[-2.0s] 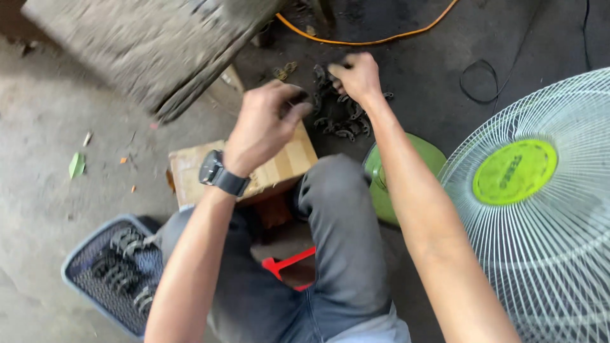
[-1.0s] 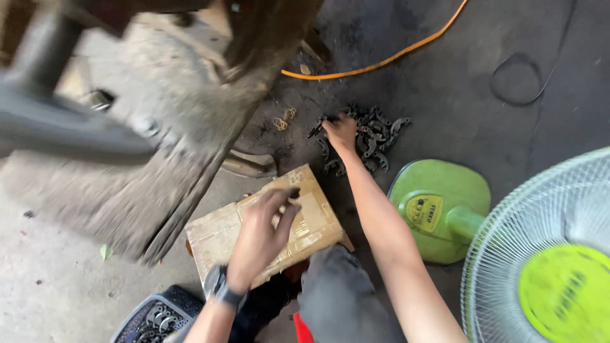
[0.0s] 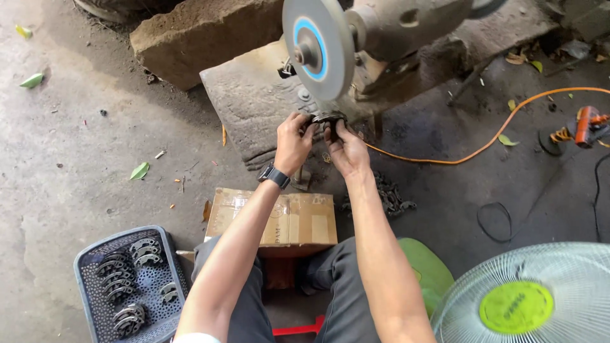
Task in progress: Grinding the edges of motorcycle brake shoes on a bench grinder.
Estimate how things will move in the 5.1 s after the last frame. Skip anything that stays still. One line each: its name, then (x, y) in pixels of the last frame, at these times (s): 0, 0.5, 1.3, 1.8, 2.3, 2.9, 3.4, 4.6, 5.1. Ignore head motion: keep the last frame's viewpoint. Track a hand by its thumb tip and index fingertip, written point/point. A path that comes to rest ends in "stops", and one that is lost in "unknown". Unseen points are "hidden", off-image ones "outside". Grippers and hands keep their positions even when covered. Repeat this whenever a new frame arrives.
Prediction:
curved metal brake shoe: (327, 117) (316, 110) (319, 110) (311, 106) (317, 108) (313, 108) (311, 108) (317, 106) (309, 110)
left hand: (315, 125)/(311, 115) (304, 111)/(306, 104) (310, 109)/(311, 101) (301, 111)/(301, 105) (310, 114)/(309, 106) (304, 117)/(305, 106) (304, 117)/(303, 108) (308, 113)/(307, 103) (294, 117)/(293, 107)
right hand: (341, 120)/(336, 116) (331, 114)/(326, 107) (336, 112)/(330, 107) (329, 109)/(324, 102) (336, 108)/(331, 104) (331, 108)/(325, 103) (328, 108)/(325, 102) (334, 107)/(326, 106) (323, 114)/(316, 111)

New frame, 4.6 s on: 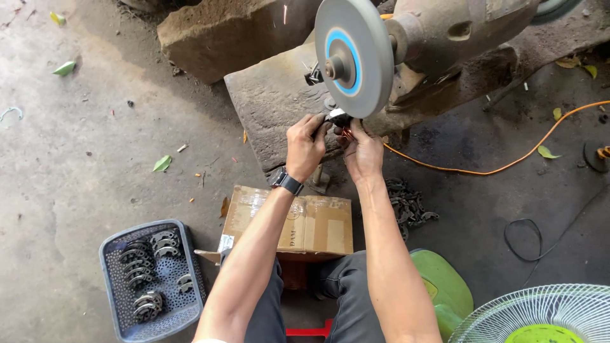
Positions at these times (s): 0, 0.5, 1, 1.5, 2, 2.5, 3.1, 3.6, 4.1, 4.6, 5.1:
curved metal brake shoe: (337, 116) (328, 119) (350, 119) (339, 120) (346, 120) (346, 116) (344, 119) (324, 119) stops
left hand: (327, 124)/(327, 113) (311, 127)/(311, 117) (339, 124)/(340, 115) (323, 129)/(323, 120) (336, 123)/(335, 117) (333, 124)/(334, 118) (330, 128)/(330, 119) (314, 135)/(314, 127) (316, 133)/(317, 124) (317, 132)/(317, 123) (320, 129)/(318, 119)
right hand: (355, 118)/(347, 115) (343, 124)/(336, 120) (367, 123)/(360, 119) (355, 124)/(353, 118) (368, 120)/(360, 116) (365, 121)/(358, 116) (359, 125)/(354, 121) (341, 117)/(337, 113) (343, 117)/(339, 112) (344, 117)/(341, 111) (348, 116)/(345, 113)

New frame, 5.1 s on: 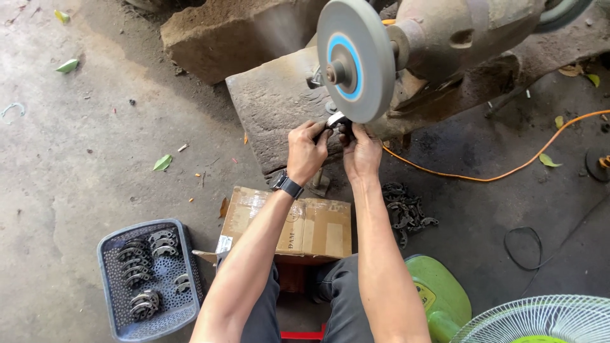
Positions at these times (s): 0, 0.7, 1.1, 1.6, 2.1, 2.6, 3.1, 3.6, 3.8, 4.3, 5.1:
left hand: (328, 131)/(326, 121) (326, 134)/(327, 125) (322, 131)/(321, 121) (322, 137)/(321, 130) (323, 138)/(323, 130) (324, 136)/(323, 130) (317, 132)/(316, 124) (324, 134)/(324, 125) (322, 135)/(321, 126) (312, 136)/(313, 127) (321, 132)/(320, 122)
right hand: (356, 119)/(353, 115) (356, 120)/(352, 113) (351, 119)/(349, 112) (347, 123)/(344, 117) (350, 121)/(347, 116) (348, 119)/(345, 113) (347, 119)/(341, 116) (351, 119)/(347, 114) (350, 121)/(346, 116) (345, 124)/(339, 120) (348, 120)/(344, 115)

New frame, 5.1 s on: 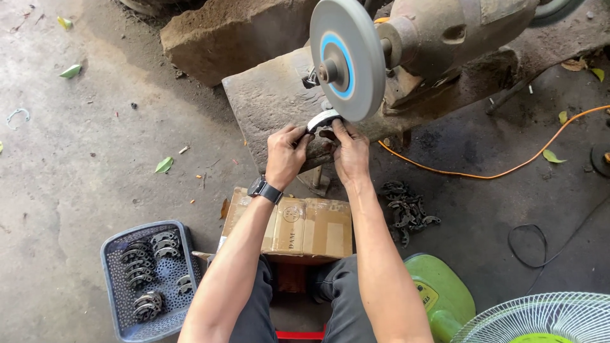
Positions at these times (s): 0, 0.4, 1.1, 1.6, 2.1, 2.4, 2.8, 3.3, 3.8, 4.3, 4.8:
curved metal brake shoe: (323, 118) (323, 117) (316, 116) (325, 115) (326, 122) (318, 118) (327, 121) (348, 124) (327, 120) (354, 125) (329, 121)
left hand: (309, 135)/(308, 125) (310, 134)/(308, 123) (299, 131)/(298, 121) (309, 130)/(308, 120) (316, 130)/(316, 120) (300, 127)/(298, 116) (315, 128)/(317, 119) (338, 127)/(337, 116) (308, 131)/(307, 119) (338, 123)/(340, 120) (322, 137)/(321, 133)
right hand: (336, 122)/(332, 118) (337, 120)/(334, 111) (328, 120)/(323, 115) (343, 117)/(337, 111) (346, 121)/(340, 116) (331, 124)/(324, 119) (344, 126)/(338, 122) (369, 118)/(361, 114) (340, 127)/(332, 124) (367, 130)/(359, 129) (345, 119)/(340, 116)

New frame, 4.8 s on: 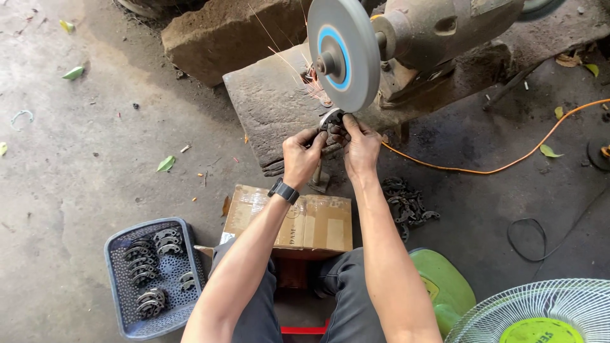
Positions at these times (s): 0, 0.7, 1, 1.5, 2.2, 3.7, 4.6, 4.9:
curved metal brake shoe: (331, 118) (339, 119) (348, 120) (327, 120) (322, 114) (140, 294) (150, 310) (159, 305)
left hand: (324, 134)/(324, 130) (313, 130)/(323, 112) (322, 127)/(333, 109) (304, 132)/(307, 118) (308, 129)/(306, 120) (170, 301)/(161, 289) (163, 307)/(161, 305) (172, 303)/(170, 304)
right hand: (346, 117)/(342, 114) (354, 126)/(348, 122) (361, 125)/(356, 120) (343, 121)/(338, 117) (335, 118)/(333, 115) (142, 262)/(144, 255) (114, 316)/(112, 303) (91, 333)/(88, 320)

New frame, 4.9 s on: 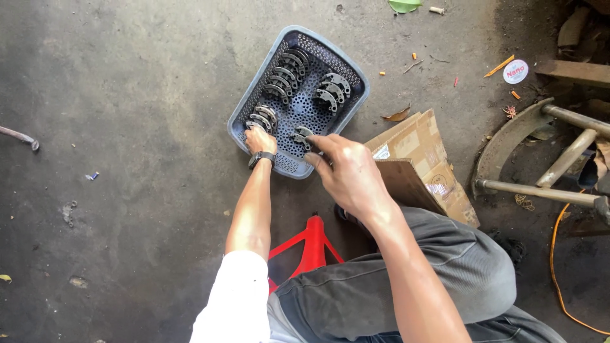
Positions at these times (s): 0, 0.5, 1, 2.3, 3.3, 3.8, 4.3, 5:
curved metal brake shoe: (255, 125) (253, 121) (269, 154) stops
curved metal brake shoe: hidden hidden hidden (472, 276) outside outside outside outside
left hand: (264, 135)/(260, 132) (260, 134)/(259, 129) (354, 140)/(352, 134) outside outside outside outside outside
right hand: (306, 156)/(309, 136) (313, 155)/(317, 136) (406, 155)/(412, 145) (474, 269)/(473, 274) outside outside outside outside

